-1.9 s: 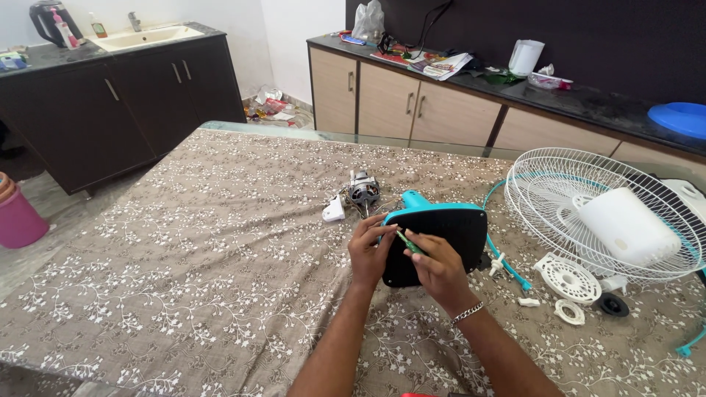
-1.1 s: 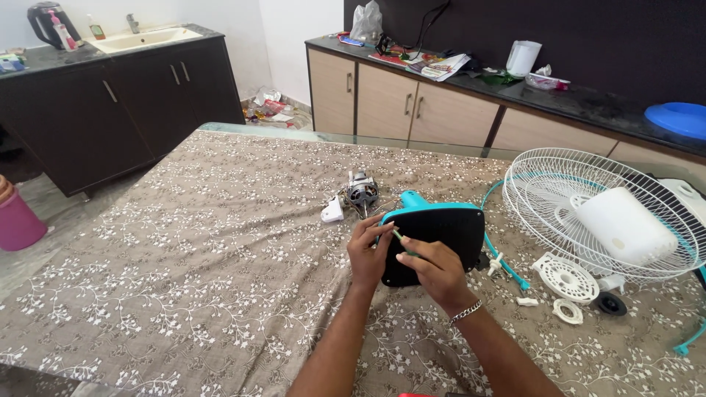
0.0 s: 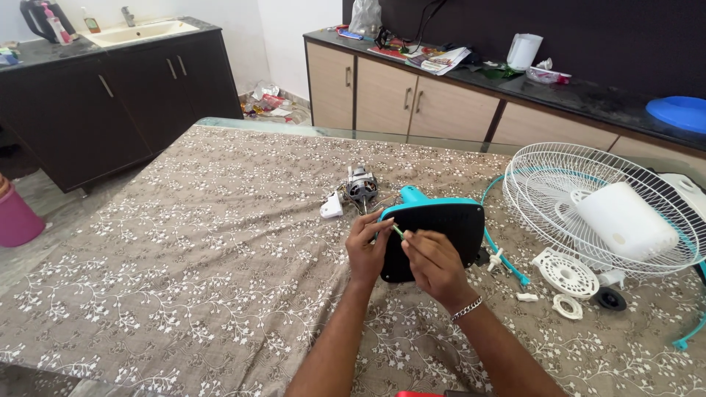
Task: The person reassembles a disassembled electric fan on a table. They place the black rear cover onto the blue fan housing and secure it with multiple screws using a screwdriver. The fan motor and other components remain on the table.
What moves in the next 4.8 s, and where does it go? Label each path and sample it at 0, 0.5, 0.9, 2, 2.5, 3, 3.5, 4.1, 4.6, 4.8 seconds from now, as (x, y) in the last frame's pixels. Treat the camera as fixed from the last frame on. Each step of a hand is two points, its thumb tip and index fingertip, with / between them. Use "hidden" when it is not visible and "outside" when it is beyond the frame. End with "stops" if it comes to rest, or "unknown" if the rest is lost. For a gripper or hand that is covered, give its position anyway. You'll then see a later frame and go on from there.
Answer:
right hand: (405, 252)/(403, 241) (402, 252)/(402, 243) (403, 250)/(400, 239) (401, 253)/(398, 247) (409, 252)/(399, 245) (412, 253)/(398, 248) (413, 251)/(399, 244) (405, 247)/(403, 225) (404, 249)/(399, 235) (408, 250)/(401, 241)

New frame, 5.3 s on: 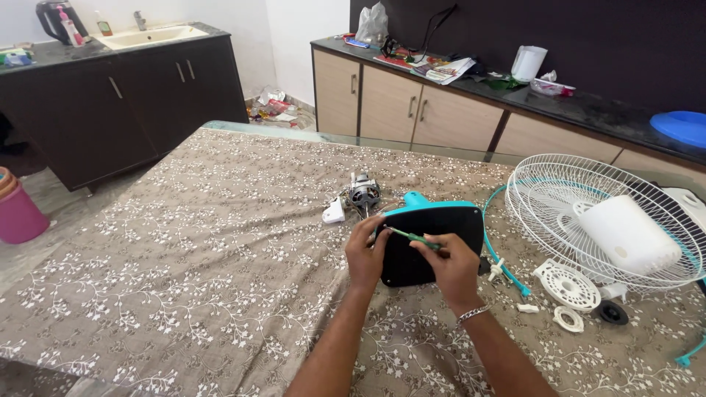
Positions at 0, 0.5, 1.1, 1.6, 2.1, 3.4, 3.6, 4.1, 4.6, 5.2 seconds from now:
turquoise fan stand with black base cover: (432, 236) (427, 236) (405, 245) (308, 262) (267, 263) (251, 265) stops
green screwdriver: (419, 239) (418, 257) (486, 224) (488, 285) (518, 349) (516, 354) stops
metal fan motor with wired white bracket: (364, 193) (364, 193) (364, 193) (364, 193) (364, 193) (364, 193) (362, 188) (361, 187) (383, 190) (434, 250)
left hand: (387, 230)/(382, 217) (400, 258)/(382, 228) (370, 243)/(358, 222) (245, 245)/(265, 235) (200, 236)/(226, 233) (395, 208)/(367, 191) (372, 203)/(351, 203) (368, 200)/(361, 210) (376, 207)/(371, 215) (408, 260)/(399, 260)
right hand: (415, 244)/(428, 238) (423, 267)/(420, 264) (483, 228)/(479, 222) (483, 294)/(483, 274) (510, 351)/(510, 338) (454, 314)/(450, 298) (455, 317)/(450, 305) (457, 321)/(453, 306) (448, 310)/(444, 291) (435, 293)/(455, 229)

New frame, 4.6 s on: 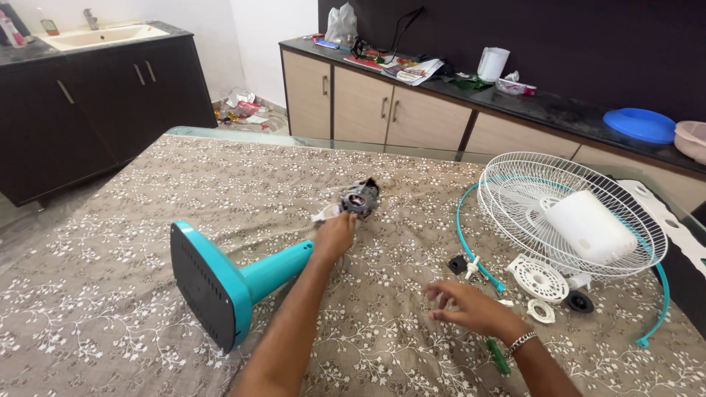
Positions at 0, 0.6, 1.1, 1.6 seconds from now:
metal fan motor with wired white bracket: (360, 197) (414, 256) (411, 290) (411, 292)
left hand: (354, 215)/(349, 222) (388, 267)/(379, 268) (384, 292)/(378, 284) (296, 270)/(291, 238)
right hand: (430, 316)/(425, 296) (416, 300)/(433, 234) (403, 326)/(400, 270) (401, 329)/(398, 273)

